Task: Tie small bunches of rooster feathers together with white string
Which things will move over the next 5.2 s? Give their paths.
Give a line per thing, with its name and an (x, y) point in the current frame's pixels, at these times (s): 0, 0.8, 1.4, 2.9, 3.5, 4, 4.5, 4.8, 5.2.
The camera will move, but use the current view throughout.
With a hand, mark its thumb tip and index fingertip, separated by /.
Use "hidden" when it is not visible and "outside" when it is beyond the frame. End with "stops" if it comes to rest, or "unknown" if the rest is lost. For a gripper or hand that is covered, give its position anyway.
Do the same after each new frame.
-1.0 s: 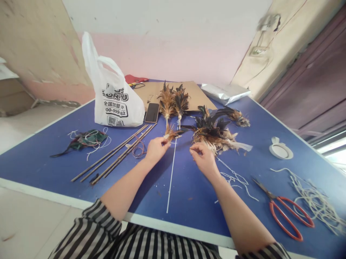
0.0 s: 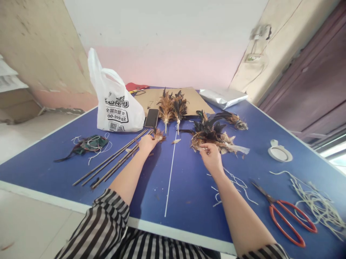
untied bunch of cream and ginger feathers: (176, 142) (176, 142) (189, 157) (184, 145) (183, 145) (183, 144) (188, 148) stops
left hand: (160, 139)/(154, 143) (176, 143)/(177, 144) (183, 157)/(184, 157) (185, 151)/(185, 150) (184, 150)/(184, 150) (184, 150)/(184, 149) (189, 153)/(189, 153) stops
right hand: (201, 149)/(201, 147) (201, 149)/(200, 147) (191, 152)/(191, 155) (204, 151)/(208, 152) (198, 155)/(202, 154) (201, 153)/(200, 155) (197, 149)/(199, 152) (192, 151)/(194, 154) (192, 152)/(195, 155)

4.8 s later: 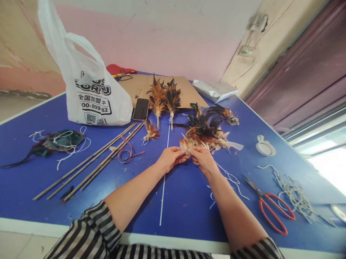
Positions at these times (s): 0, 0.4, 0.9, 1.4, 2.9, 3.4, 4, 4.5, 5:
untied bunch of cream and ginger feathers: (185, 147) (185, 147) (186, 147) (182, 143) (183, 148) (183, 143) (184, 145) (177, 138) (180, 141)

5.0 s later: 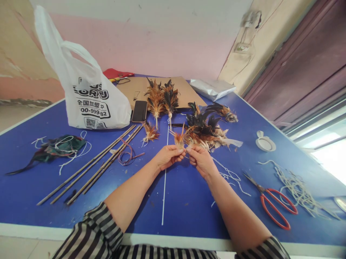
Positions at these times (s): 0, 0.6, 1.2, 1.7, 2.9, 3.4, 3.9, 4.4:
untied bunch of cream and ginger feathers: (179, 140) (183, 144) (173, 137) (173, 137) (181, 140) (176, 138) (187, 148) (188, 149)
left hand: (184, 151)/(185, 150) (185, 154)/(186, 155) (178, 146)/(181, 145) (178, 145)/(180, 144) (185, 149)/(186, 149) (181, 146)/(182, 146) (186, 154)/(186, 156) (186, 157)/(185, 159)

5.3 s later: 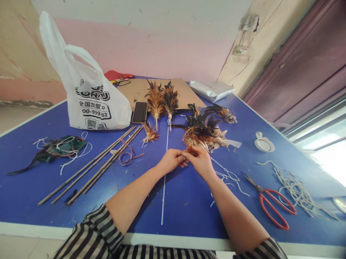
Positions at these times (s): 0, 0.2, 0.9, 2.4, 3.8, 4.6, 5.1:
untied bunch of cream and ginger feathers: (190, 150) (191, 150) (193, 148) (181, 142) (188, 144) (181, 142) (182, 144)
left hand: (189, 157)/(189, 161) (190, 159)/(192, 160) (191, 160)/(191, 162) (184, 151)/(186, 150) (188, 155)/(189, 159) (185, 153)/(186, 153) (185, 153)/(187, 154)

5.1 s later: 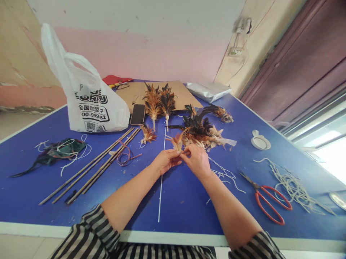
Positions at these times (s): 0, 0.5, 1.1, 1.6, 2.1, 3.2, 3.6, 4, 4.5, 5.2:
right hand: (182, 154)/(185, 153) (181, 153)/(182, 156) (180, 152)/(181, 156) (207, 145)/(207, 145) (203, 151)/(201, 150) (204, 152)/(203, 152) (187, 150)/(189, 151) (184, 151)/(185, 151) (190, 148)/(189, 147) (202, 149)/(201, 151)

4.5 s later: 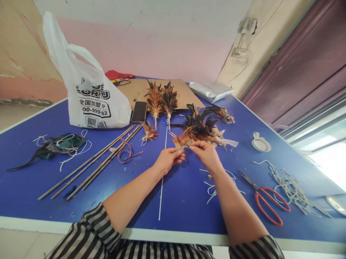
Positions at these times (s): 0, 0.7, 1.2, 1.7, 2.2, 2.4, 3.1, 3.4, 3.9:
right hand: (192, 147)/(191, 146) (203, 149)/(202, 151) (198, 149)/(199, 150) (193, 147)/(195, 149) (184, 150)/(185, 153) (185, 150)/(186, 152) (187, 148)/(189, 148) (186, 149)/(187, 149) (185, 150)/(185, 149)

